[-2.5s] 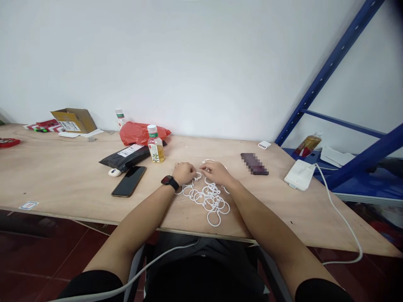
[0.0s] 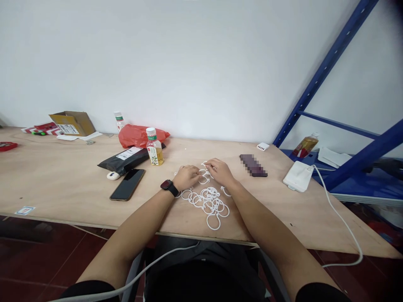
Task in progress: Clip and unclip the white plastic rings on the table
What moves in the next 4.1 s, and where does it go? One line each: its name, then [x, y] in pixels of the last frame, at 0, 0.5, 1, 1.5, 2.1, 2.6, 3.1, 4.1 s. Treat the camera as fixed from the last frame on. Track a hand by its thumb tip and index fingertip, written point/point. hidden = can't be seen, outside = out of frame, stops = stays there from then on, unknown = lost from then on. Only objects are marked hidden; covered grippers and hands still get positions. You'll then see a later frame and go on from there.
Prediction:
white plastic ring: [203, 172] [199, 165] [201, 165] [205, 164] hidden hidden hidden hidden
white plastic ring: [203, 180] [203, 180] [203, 180] [205, 179] [201, 168] [200, 171] [199, 171] [206, 164]
left hand: [201, 176]/[201, 177] [199, 170]/[199, 170] [200, 168]/[201, 168] [206, 184]/[208, 178] [200, 170]/[202, 164] [199, 168]/[200, 169] [198, 169]/[200, 169] [179, 172]/[178, 171]

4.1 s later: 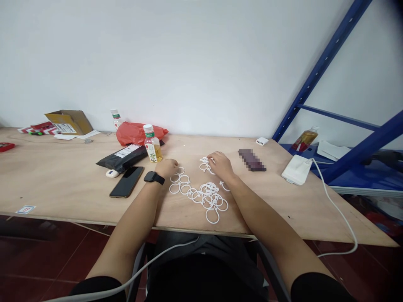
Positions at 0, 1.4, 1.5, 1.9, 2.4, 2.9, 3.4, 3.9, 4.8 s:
white plastic ring: [179, 170] [199, 163] [199, 164] [199, 165] [206, 159] hidden hidden hidden hidden
white plastic ring: [184, 179] hidden hidden hidden [187, 179] [192, 165] [198, 164] [204, 161] hidden
white plastic ring: [225, 186] [225, 186] [225, 186] [225, 186] [225, 186] [225, 186] [225, 186] [225, 186] [214, 176]
left hand: [178, 169]/[177, 168] [199, 166]/[199, 162] [199, 164]/[197, 163] [197, 164]/[197, 164] [187, 176]/[187, 177] [191, 161]/[190, 162] [197, 165]/[197, 162] [197, 166]/[198, 162] [199, 170]/[200, 169]
right hand: [210, 159]/[206, 159] [199, 164]/[197, 164] [199, 164]/[196, 164] [199, 163]/[197, 165] [209, 158]/[207, 159] [198, 167]/[196, 165] [199, 163]/[196, 163] [205, 161]/[201, 161] [210, 171]/[209, 173]

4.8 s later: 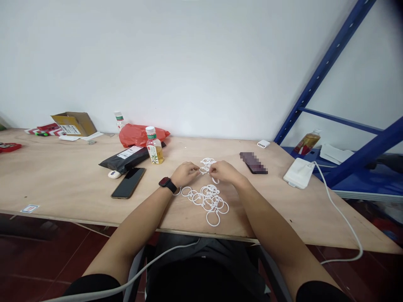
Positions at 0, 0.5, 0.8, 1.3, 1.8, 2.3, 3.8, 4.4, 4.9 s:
white plastic ring: [215, 178] [200, 167] [200, 168] [201, 169] [201, 165] [207, 162] hidden hidden hidden
white plastic ring: hidden hidden hidden hidden hidden [177, 180] [202, 168] [209, 162] hidden
white plastic ring: [176, 190] [176, 190] [176, 190] [176, 190] [176, 190] [176, 190] [176, 190] [182, 180] [193, 172]
left hand: [200, 172]/[201, 171] [199, 166]/[200, 166] [199, 167]/[200, 167] [201, 167]/[201, 168] [199, 164]/[199, 163] [178, 179]/[176, 178] [196, 169]/[196, 167] [182, 178]/[182, 180] [194, 168]/[196, 169]
right hand: [211, 173]/[210, 175] [201, 165]/[200, 162] [201, 166]/[200, 165] [202, 166]/[201, 166] [204, 163]/[202, 164] [210, 164]/[208, 164] [203, 165]/[201, 165] [212, 161]/[211, 161] [199, 170]/[196, 168]

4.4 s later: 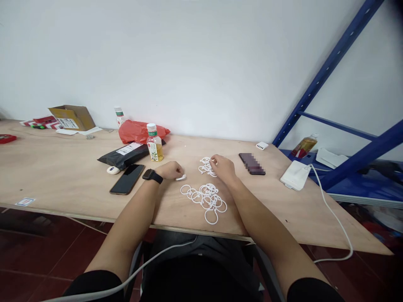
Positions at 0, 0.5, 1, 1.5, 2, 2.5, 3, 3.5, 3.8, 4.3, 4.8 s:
white plastic ring: [181, 178] [193, 170] [197, 170] [199, 167] [206, 162] hidden hidden hidden hidden hidden hidden
white plastic ring: hidden hidden hidden hidden [209, 184] [202, 164] [203, 163] [210, 161] hidden hidden hidden
white plastic ring: hidden hidden hidden hidden hidden hidden hidden hidden [206, 185] [202, 180] [199, 167]
left hand: [181, 176]/[181, 178] [193, 167]/[195, 168] [199, 168]/[198, 168] [200, 165]/[199, 166] [209, 188]/[209, 189] [203, 170]/[204, 170] [203, 170]/[203, 163] [203, 176]/[205, 173] [207, 184]/[210, 187] [203, 177]/[203, 180] [199, 166]/[199, 165]
right hand: [211, 161]/[211, 160] [199, 169]/[195, 166] [199, 167]/[198, 167] [200, 165]/[199, 166] [208, 164]/[205, 161] [205, 161]/[202, 161] [203, 162]/[202, 163] [209, 161]/[206, 160] [207, 162]/[204, 162] [205, 163]/[202, 163] [202, 166]/[198, 165]

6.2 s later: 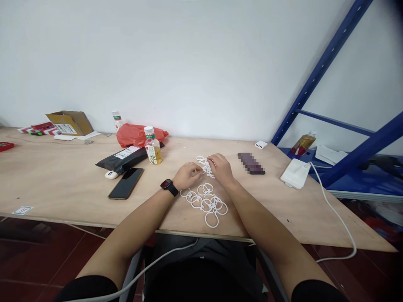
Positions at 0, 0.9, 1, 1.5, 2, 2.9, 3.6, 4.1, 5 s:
white plastic ring: [201, 190] [199, 166] [199, 166] [201, 169] [208, 161] hidden hidden hidden hidden
white plastic ring: [208, 188] [208, 188] [208, 188] [208, 188] [208, 188] [201, 164] [201, 168] [202, 170] [207, 162]
left hand: [202, 174]/[204, 171] [196, 164]/[198, 165] [197, 165]/[199, 165] [201, 168]/[200, 169] [201, 178]/[206, 177] [201, 167]/[201, 168] [202, 168]/[199, 168] [201, 168]/[200, 170] [191, 183]/[190, 183]
right hand: [209, 160]/[205, 160] [203, 167]/[200, 165] [203, 166]/[201, 165] [201, 167]/[199, 167] [208, 161]/[206, 161] [203, 166]/[199, 164] [201, 166]/[199, 167] [200, 166]/[200, 168] [206, 163]/[204, 162]

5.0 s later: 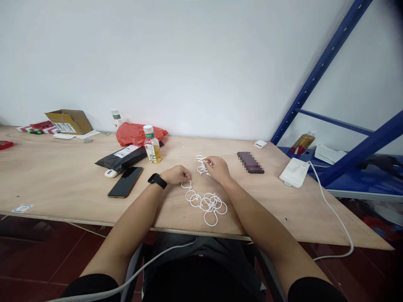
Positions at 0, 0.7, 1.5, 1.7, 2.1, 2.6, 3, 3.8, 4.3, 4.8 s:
white plastic ring: [186, 184] [197, 166] [198, 166] [202, 165] [206, 164] hidden hidden hidden hidden hidden
white plastic ring: [190, 195] [190, 195] [190, 195] [190, 195] [192, 191] [190, 169] [196, 166] [197, 168] [207, 160] hidden
white plastic ring: [195, 200] [195, 200] [195, 200] [195, 200] [195, 200] [195, 200] [195, 200] [195, 200] [195, 200] [195, 188]
left hand: [190, 181]/[189, 182] [195, 164]/[196, 163] [197, 165]/[196, 167] [196, 172]/[195, 171] [190, 187]/[190, 188] [186, 164]/[186, 166] [196, 166]/[196, 161] [197, 166]/[196, 169] [201, 189]/[204, 186] [197, 184]/[197, 185]
right hand: [205, 162]/[203, 161] [199, 165]/[195, 163] [198, 165]/[195, 166] [201, 164]/[198, 163] [205, 163]/[202, 160] [195, 172]/[194, 168] [199, 166]/[196, 165] [198, 166]/[195, 167] [209, 161]/[206, 158] [206, 161]/[202, 160]

